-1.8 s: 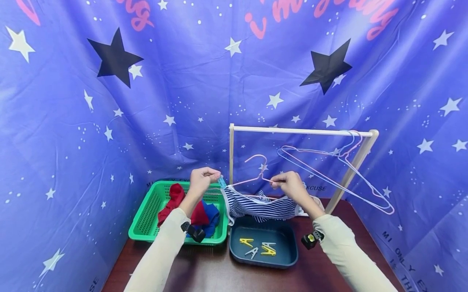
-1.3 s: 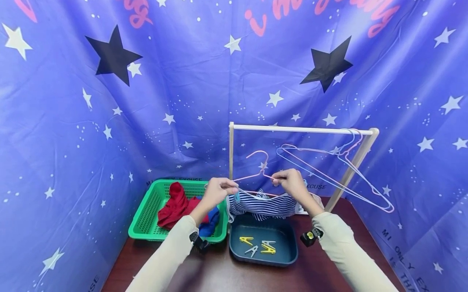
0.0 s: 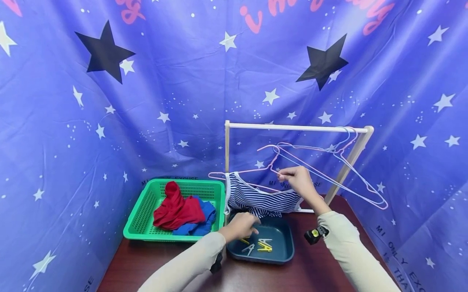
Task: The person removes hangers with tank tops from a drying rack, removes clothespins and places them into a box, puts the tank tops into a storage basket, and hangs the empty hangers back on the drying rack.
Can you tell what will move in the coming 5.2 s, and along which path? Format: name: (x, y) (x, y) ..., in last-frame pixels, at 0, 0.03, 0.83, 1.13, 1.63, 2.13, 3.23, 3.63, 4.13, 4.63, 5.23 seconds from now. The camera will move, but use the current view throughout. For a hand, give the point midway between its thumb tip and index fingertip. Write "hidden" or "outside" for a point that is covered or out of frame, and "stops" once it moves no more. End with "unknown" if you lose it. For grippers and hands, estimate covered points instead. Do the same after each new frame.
pink wire hanger: (266, 174) (266, 174) (266, 173) (265, 173) (270, 173) (289, 174) (278, 187) (270, 188) (260, 192) (256, 196) (258, 197)
navy and white striped tank top: (261, 200) (261, 200) (260, 199) (260, 198) (262, 198) (272, 198) (261, 199) (255, 197) (248, 192) (246, 196) (247, 196)
teal clothespin: hidden hidden hidden hidden hidden hidden (300, 225) (288, 224) (277, 211) hidden hidden
left hand: (266, 229) (266, 230) (269, 231) (267, 236) (261, 238) (259, 239) (259, 237) (262, 227) (279, 219) (286, 225) (281, 227)
right hand: (286, 176) (286, 176) (284, 175) (283, 175) (290, 174) (308, 177) (289, 194) (279, 193) (264, 192) (260, 196) (263, 198)

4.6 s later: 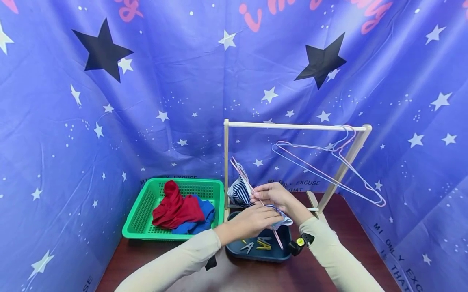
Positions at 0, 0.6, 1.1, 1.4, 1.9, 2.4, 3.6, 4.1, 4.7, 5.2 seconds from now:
pink wire hanger: (255, 195) (257, 196) (257, 196) (256, 197) (255, 196) (256, 197) (263, 177) (266, 173) (268, 172) (272, 171)
navy and white striped tank top: (245, 195) (246, 195) (246, 195) (246, 196) (245, 195) (245, 196) (263, 200) (263, 197) stops
teal clothespin: hidden hidden (275, 228) (273, 229) (271, 226) (270, 223) (256, 213) (264, 223) (267, 225) hidden
left hand: (285, 224) (280, 226) (279, 226) (278, 226) (275, 221) (272, 219) (262, 214) (269, 224) (270, 227) (267, 228)
right hand: (259, 195) (262, 197) (262, 198) (260, 198) (260, 196) (263, 197) (281, 179) (284, 173) (286, 173) (291, 171)

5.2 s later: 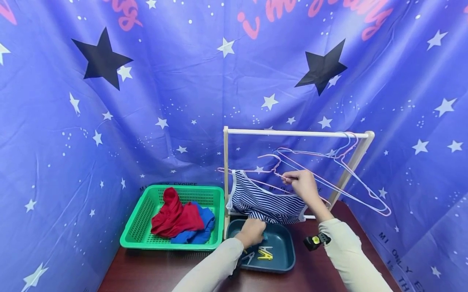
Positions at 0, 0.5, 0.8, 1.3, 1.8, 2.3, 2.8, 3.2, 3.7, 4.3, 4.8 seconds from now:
pink wire hanger: (273, 178) (285, 173) (290, 171) (292, 171) (293, 173) (282, 175) (273, 176) (272, 177) (268, 177) (264, 178) (263, 179)
navy and white striped tank top: (265, 203) (270, 199) (273, 198) (274, 199) (276, 200) (272, 203) (267, 204) (266, 204) (269, 208) (264, 207) (263, 207)
left hand: (268, 236) (267, 238) (267, 240) (265, 241) (264, 239) (262, 239) (261, 238) (269, 232) (262, 198) (232, 180) (233, 187)
right hand: (292, 178) (306, 173) (312, 170) (316, 170) (317, 171) (304, 173) (294, 173) (293, 174) (290, 175) (285, 176) (283, 177)

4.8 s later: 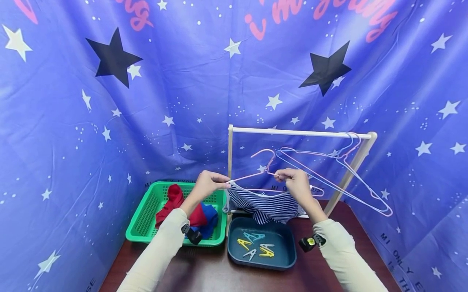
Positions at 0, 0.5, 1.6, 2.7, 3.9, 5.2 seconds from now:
pink wire hanger: (266, 177) (265, 178) (272, 179) (260, 175) (234, 175) (224, 169)
navy and white striped tank top: (265, 204) (264, 204) (256, 200) (259, 208) (263, 213) (264, 214)
left hand: (236, 184) (234, 184) (215, 182) (233, 190) (267, 210) (271, 214)
right hand: (285, 176) (285, 177) (291, 180) (276, 178) (249, 181) (240, 173)

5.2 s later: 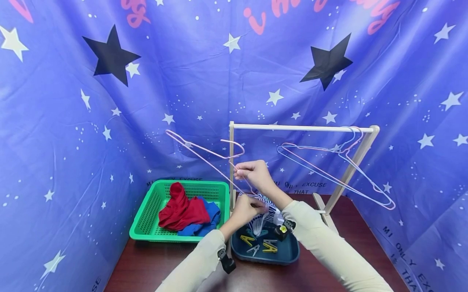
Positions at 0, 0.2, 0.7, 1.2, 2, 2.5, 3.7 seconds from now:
pink wire hanger: (225, 166) (230, 162) (252, 166) (283, 168) (292, 172) (293, 176) (294, 181)
navy and white striped tank top: (266, 211) (267, 211) (264, 209) (261, 210) (258, 195) (253, 184) (223, 123)
left hand: (274, 210) (272, 210) (264, 205) (259, 199) (256, 171) (255, 145) (213, 48)
right hand: (241, 170) (246, 165) (271, 166) (304, 169) (313, 174) (312, 179) (312, 185)

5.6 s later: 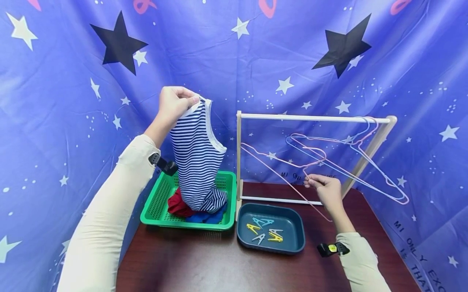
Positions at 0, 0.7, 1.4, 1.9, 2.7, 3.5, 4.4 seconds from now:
navy and white striped tank top: (197, 159) (202, 173) (205, 187) (204, 195) (205, 201) (210, 206) hidden
left hand: (203, 99) (209, 120) (211, 144) (212, 161) (211, 189) (212, 202) unknown

